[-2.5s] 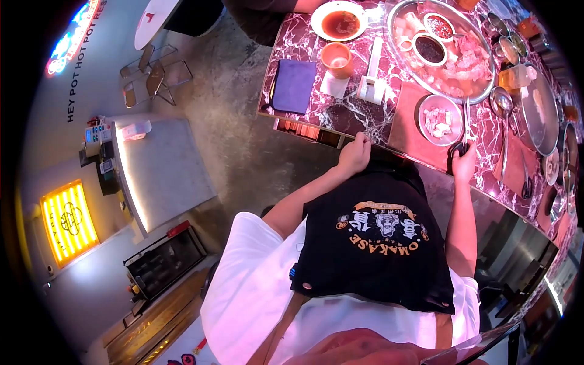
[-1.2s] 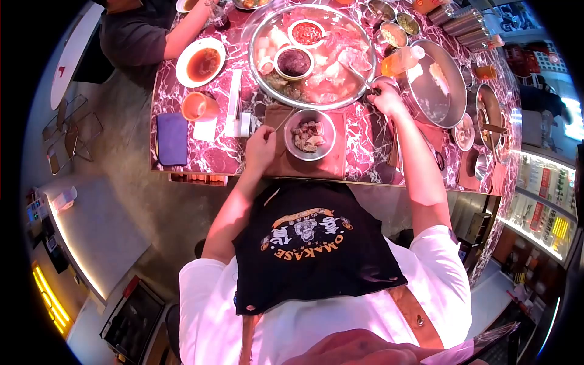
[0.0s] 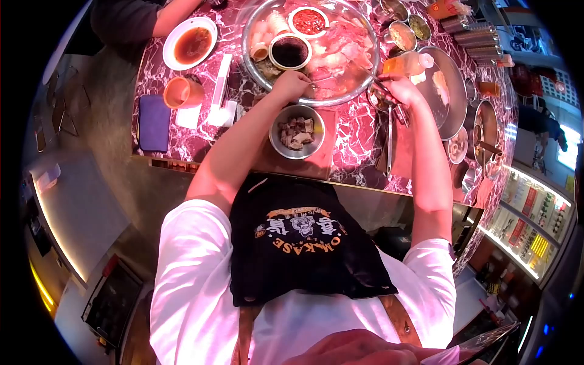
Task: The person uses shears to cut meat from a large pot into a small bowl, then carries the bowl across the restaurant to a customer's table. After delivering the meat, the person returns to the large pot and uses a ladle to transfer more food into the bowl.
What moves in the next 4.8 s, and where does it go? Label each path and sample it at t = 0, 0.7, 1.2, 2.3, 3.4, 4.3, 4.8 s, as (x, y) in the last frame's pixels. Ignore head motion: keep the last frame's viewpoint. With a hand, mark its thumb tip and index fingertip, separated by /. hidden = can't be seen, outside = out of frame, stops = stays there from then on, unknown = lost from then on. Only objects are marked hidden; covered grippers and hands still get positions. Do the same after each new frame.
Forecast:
black-handled kitchen shears: (381, 89) (348, 105) (340, 113) (386, 115) (381, 87) (387, 118) (381, 121)
thin skewer: (315, 82) (303, 85) hidden (327, 78) (325, 79) (340, 80) (341, 84)
left hand: (308, 89)/(308, 86) (287, 89)/(288, 87) (350, 77)/(348, 75) (318, 81)/(320, 80) (307, 85)/(309, 83) (328, 84)/(329, 84) (331, 88)/(333, 88)
right hand: (377, 83)/(376, 82) (356, 123)/(359, 109) (344, 130)/(348, 116) (391, 136)/(394, 120) (401, 107)/(391, 92) (394, 141)/(398, 124) (385, 130)/(385, 123)

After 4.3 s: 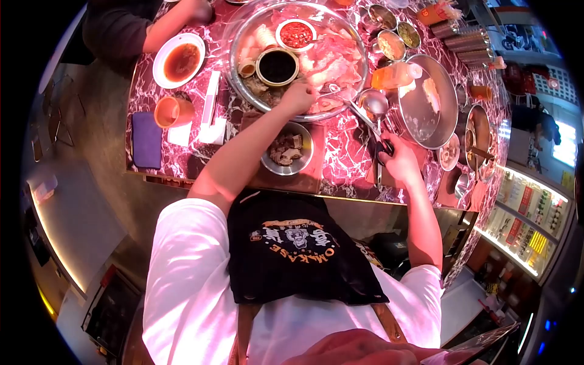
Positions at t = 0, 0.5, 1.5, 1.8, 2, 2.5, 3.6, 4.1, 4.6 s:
black-handled kitchen shears: (375, 132) (369, 135) (360, 115) (366, 121) (373, 122) (365, 115) (309, 190) (304, 199) (305, 193)
thin skewer: (328, 94) (329, 98) (326, 92) (323, 87) (324, 86) hidden (267, 163) (259, 168) (259, 164)
left hand: (315, 99)/(316, 99) (319, 103)/(320, 103) (315, 98)/(318, 97) (312, 94)/(315, 93) (312, 93)/(315, 92) (319, 88)/(322, 87) (252, 172)/(258, 166) (248, 177)/(248, 173) (245, 175)/(245, 174)
right hand: (382, 155)/(385, 137) (373, 144)/(373, 136) (363, 133)/(370, 122) (371, 139)/(373, 127) (375, 143)/(378, 129) (372, 138)/(372, 124) (312, 216)/(323, 197) (307, 225)/(320, 205) (312, 218)/(316, 204)

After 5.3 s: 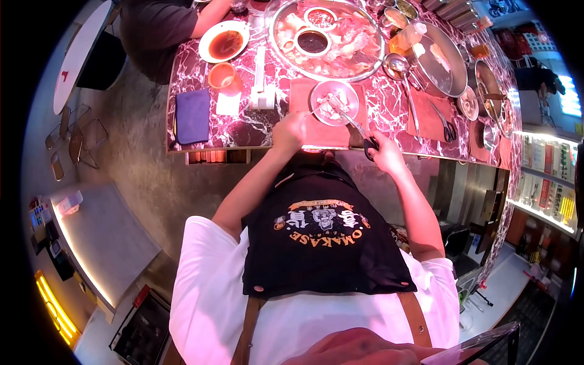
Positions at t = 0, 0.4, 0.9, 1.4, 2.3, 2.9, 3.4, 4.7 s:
black-handled kitchen shears: (358, 130) (362, 121) (363, 121) (357, 113) (370, 121) (369, 122) (369, 123) (374, 69)
thin skewer: (318, 109) (321, 105) (321, 106) (322, 108) (300, 115) (295, 117) (295, 116) (328, 64)
left hand: (303, 121)/(307, 114) (302, 117)/(309, 109) (305, 118)/(311, 110) (306, 120)/(310, 114) (295, 131)/(295, 132) (291, 131)/(289, 131) (292, 132)/(290, 131) (316, 70)/(317, 70)
right hand: (367, 152)/(370, 134) (374, 146)/(378, 128) (375, 139)/(372, 123) (382, 138)/(371, 118) (371, 136)/(372, 119) (369, 133)/(370, 118) (369, 136)/(371, 120) (388, 86)/(384, 71)

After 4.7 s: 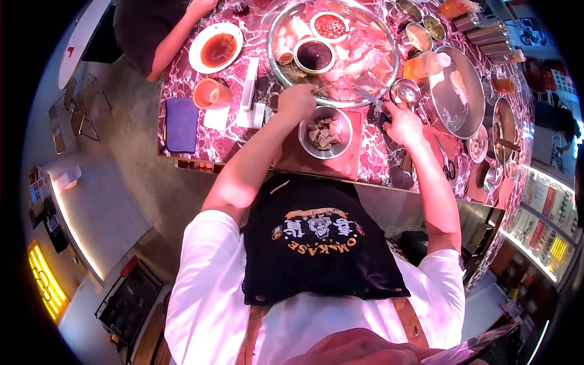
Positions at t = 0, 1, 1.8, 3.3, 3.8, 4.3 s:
left hand: (309, 95)/(312, 93) (316, 100)/(320, 97) (315, 99)/(318, 97) (317, 96)/(321, 95) (322, 96)/(326, 96) (317, 91)/(321, 91)
right hand: (388, 125)/(388, 106) (386, 132)/(389, 110) (378, 129)/(383, 107) (380, 125)/(381, 106) (370, 133)/(375, 113) (372, 131)/(378, 112)

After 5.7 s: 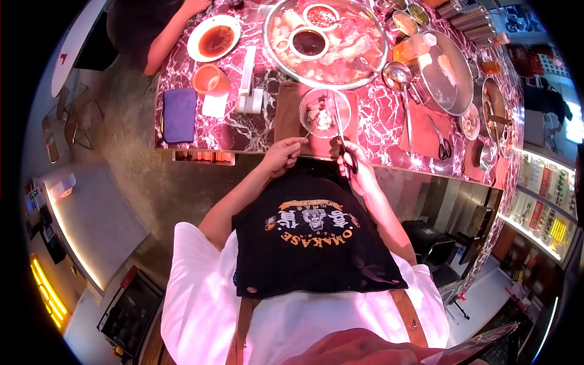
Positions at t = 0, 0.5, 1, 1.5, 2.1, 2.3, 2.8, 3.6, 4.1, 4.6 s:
black-handled kitchen shears: (342, 140) (346, 142) (337, 144) (343, 143) (347, 150) (350, 152) (335, 148) (332, 150) (337, 155) (332, 151)
thin skewer: (308, 132) (287, 135) (299, 130) (305, 127) (301, 130) (302, 129) (303, 129) (302, 134) (299, 129) (301, 129)
left hand: (298, 143)/(306, 141) (275, 146)/(278, 138) (290, 139)/(294, 132) (292, 140)/(299, 133) (291, 141)/(294, 136) (288, 138)/(291, 132) (290, 140)/(292, 134) (291, 141)/(296, 140) (287, 138)/(290, 136) (283, 142)/(289, 136)
right hand: (346, 154)/(343, 144) (348, 164)/(352, 148) (342, 170)/(346, 150) (350, 169)/(355, 145) (354, 176)/(355, 153) (355, 179)/(363, 154) (335, 172)/(342, 152) (331, 174)/(342, 153) (342, 176)/(345, 159) (340, 161)/(336, 153)

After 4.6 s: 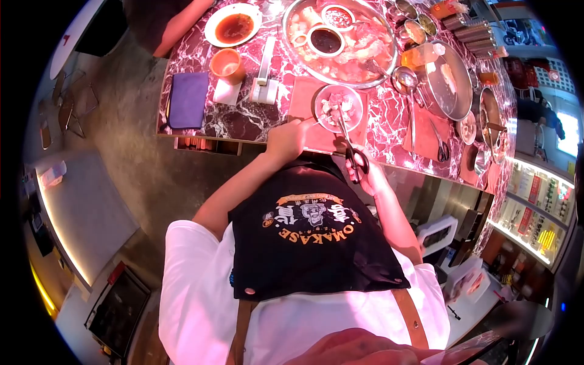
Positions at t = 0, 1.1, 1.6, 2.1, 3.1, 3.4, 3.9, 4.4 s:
black-handled kitchen shears: (349, 144) (354, 152) (355, 144) (355, 136) (357, 158) (370, 152) (361, 108) (361, 112)
thin skewer: (320, 120) (303, 98) (313, 110) (317, 113) (281, 106) hidden hidden hidden
left hand: (302, 133)/(307, 127) (286, 116)/(289, 112) (298, 117)/(300, 113) (303, 118)/(304, 117) (304, 111)/(306, 104) (303, 123)/(306, 106) (218, 110)/(218, 104) (209, 107)/(203, 93)
right hand: (356, 153)/(351, 147) (357, 165)/(355, 155) (365, 150)/(359, 144) (362, 144)/(357, 139) (366, 171)/(361, 160) (381, 154)/(377, 146) (361, 131)/(365, 116) (369, 164)/(371, 155)

